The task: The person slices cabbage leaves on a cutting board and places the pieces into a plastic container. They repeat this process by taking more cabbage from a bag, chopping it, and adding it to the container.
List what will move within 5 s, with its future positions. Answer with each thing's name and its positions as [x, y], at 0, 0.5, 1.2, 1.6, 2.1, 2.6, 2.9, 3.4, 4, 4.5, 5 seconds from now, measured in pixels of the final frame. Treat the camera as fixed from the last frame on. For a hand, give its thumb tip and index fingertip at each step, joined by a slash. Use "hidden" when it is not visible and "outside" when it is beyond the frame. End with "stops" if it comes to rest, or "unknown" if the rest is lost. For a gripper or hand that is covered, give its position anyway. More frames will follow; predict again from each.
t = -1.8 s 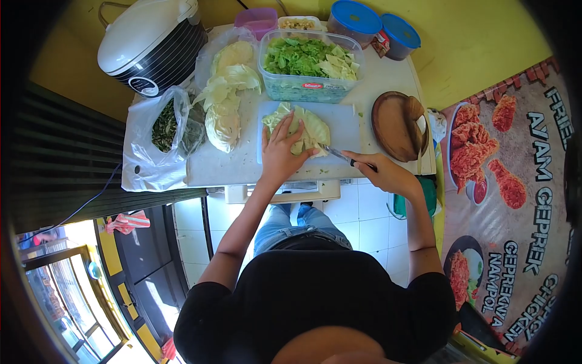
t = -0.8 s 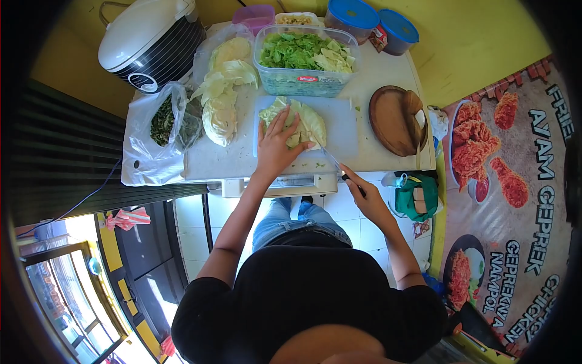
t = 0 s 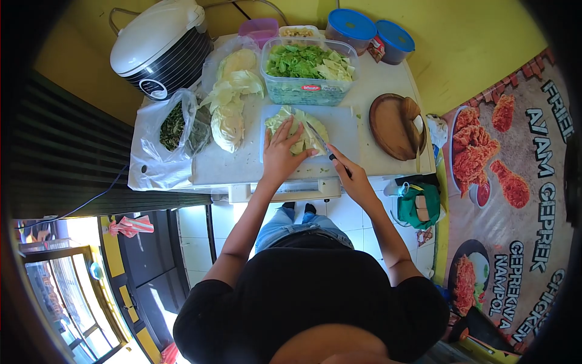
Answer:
black-handled kitchen knife: [327, 151] [329, 151] [327, 154] [330, 153] [331, 154] [330, 153] [339, 166] [343, 157] [322, 150] [322, 151] [322, 146]
right hand: [334, 164]/[329, 146] [338, 168]/[332, 151] [336, 169]/[329, 151] [337, 165]/[330, 148] [339, 166]/[331, 148] [337, 165]/[330, 147] [347, 178]/[339, 161] [349, 171]/[344, 152] [328, 162]/[323, 143] [329, 163]/[324, 145] [331, 156]/[323, 140]

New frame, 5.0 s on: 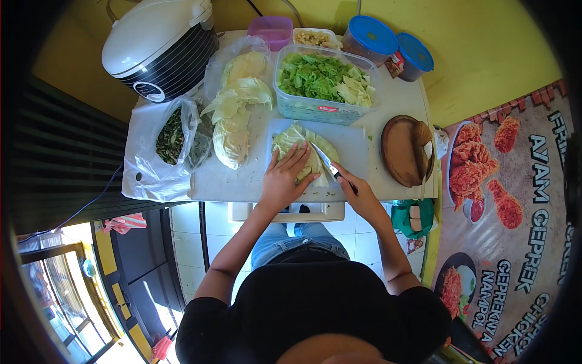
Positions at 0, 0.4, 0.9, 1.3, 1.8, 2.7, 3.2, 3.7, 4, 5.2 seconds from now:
black-handled kitchen knife: [332, 169] [337, 179] [340, 182] [347, 184] [328, 168] [330, 174] [362, 171] [364, 169] [355, 169] [357, 173]
large cabbage wedge: [304, 153] [304, 153] [304, 153] [304, 153] [296, 158] [290, 156] [267, 147] stops
left hand: [316, 176]/[308, 149] [316, 174]/[308, 146] [321, 177]/[308, 147] [320, 179]/[308, 148] [317, 182]/[308, 151] [309, 178]/[301, 147] [324, 158]/[325, 134] [317, 165]/[328, 159] [322, 174]/[326, 162] [323, 174]/[327, 163]
right hand: [340, 181]/[333, 163] [342, 189]/[336, 170] [346, 194]/[341, 174] [354, 197]/[348, 179] [331, 179]/[327, 159] [336, 192]/[333, 169] [364, 186]/[361, 166] [367, 182]/[366, 161] [359, 184]/[356, 164] [361, 188]/[358, 169]

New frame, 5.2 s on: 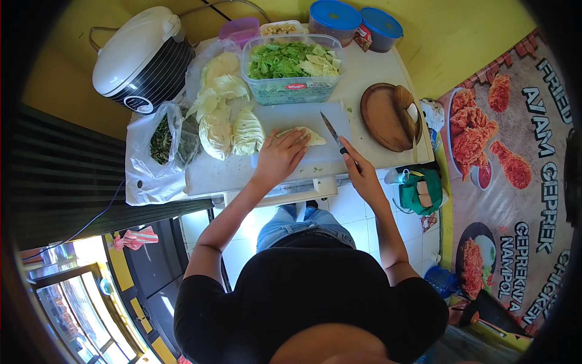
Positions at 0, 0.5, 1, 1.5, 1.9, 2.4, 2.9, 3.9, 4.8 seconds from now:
black-handled kitchen knife: [339, 144] [333, 147] [329, 146] [329, 149] [328, 144] [322, 149] [319, 145] [321, 152] [311, 143]
right hand: [345, 157]/[340, 140] [338, 161]/[335, 143] [333, 167]/[331, 143] [335, 171]/[331, 148] [333, 159]/[330, 138] [327, 167]/[324, 143] [324, 165]/[322, 140] [326, 166]/[322, 144] [316, 165]/[313, 139]

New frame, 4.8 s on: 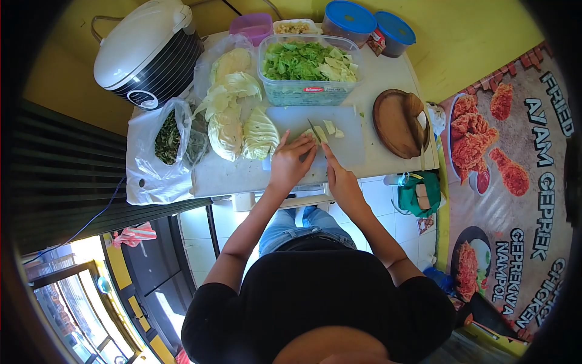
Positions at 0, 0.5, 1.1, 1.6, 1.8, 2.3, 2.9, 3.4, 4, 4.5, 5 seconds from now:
black-handled kitchen knife: [324, 147] [338, 170] [352, 163] [349, 165] [347, 168] [345, 172] [341, 166] [351, 162] [328, 156] [321, 154] [324, 160]
left hand: [314, 148]/[313, 143] [313, 146]/[314, 134] [324, 151]/[328, 137] [331, 165]/[333, 147] [327, 166]/[328, 147] [323, 169]/[325, 149] [321, 167]/[324, 154] [328, 157]/[328, 143] [303, 154]/[307, 143] stops
right hand: [328, 169]/[326, 143] [345, 190]/[343, 166] [355, 178]/[353, 158] [352, 179]/[350, 159] [351, 181]/[349, 162] [351, 186]/[347, 166] [346, 185]/[344, 161] [355, 178]/[354, 156] [335, 173]/[329, 151] [328, 175]/[323, 152] [332, 182]/[329, 157]

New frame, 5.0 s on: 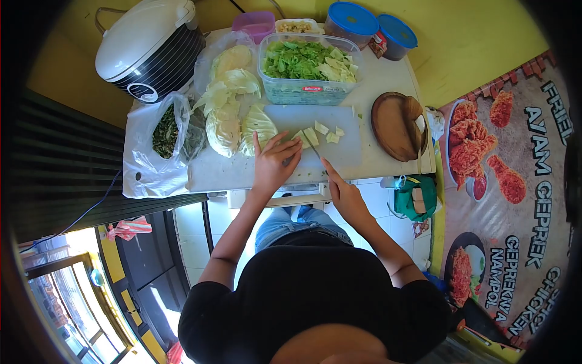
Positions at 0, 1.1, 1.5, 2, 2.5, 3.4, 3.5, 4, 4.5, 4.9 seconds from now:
black-handled kitchen knife: [320, 159] [336, 159] [328, 156] [331, 164] [329, 155] [309, 150] [311, 151] [339, 170] [324, 159] [324, 157]
left hand: [299, 152]/[300, 145] [315, 158]/[316, 143] [312, 157]/[313, 146] [310, 156]/[312, 143] [295, 160]/[296, 146] [295, 158]/[295, 147] [294, 158]/[295, 147] [300, 151]/[302, 138] [305, 153]/[305, 141] [303, 154]/[303, 143]
right hand: [328, 182]/[325, 157] [343, 174]/[337, 153] [333, 176]/[331, 152] [337, 182]/[335, 160] [333, 172]/[329, 151] [317, 171]/[312, 147] [319, 175]/[314, 150] [344, 186]/[341, 164] [330, 174]/[325, 152] [331, 174]/[325, 151]

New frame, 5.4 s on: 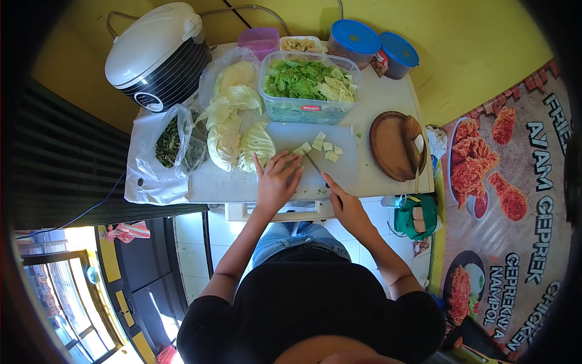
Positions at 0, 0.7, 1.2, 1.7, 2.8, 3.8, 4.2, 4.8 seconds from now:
black-handled kitchen knife: [323, 177] [319, 165] [327, 170] [325, 169] [315, 175] [353, 165] [359, 164] [359, 155]
cut cabbage slice: [307, 149] [306, 148] [307, 149] [306, 154] [305, 153] [323, 151] [329, 149] [329, 157]
left hand: [300, 171]/[299, 158] [299, 170]/[299, 159] [299, 171]/[301, 161] [294, 167]/[296, 156] [294, 178]/[294, 167] [319, 175]/[317, 150] [333, 167]/[343, 140] [333, 164]/[330, 156]
right hand: [330, 193]/[325, 171] [327, 181]/[320, 158] [335, 184]/[327, 163] [332, 183]/[325, 163] [322, 190]/[315, 169] [358, 179]/[354, 160] [363, 178]/[361, 159] [363, 169]/[360, 150]

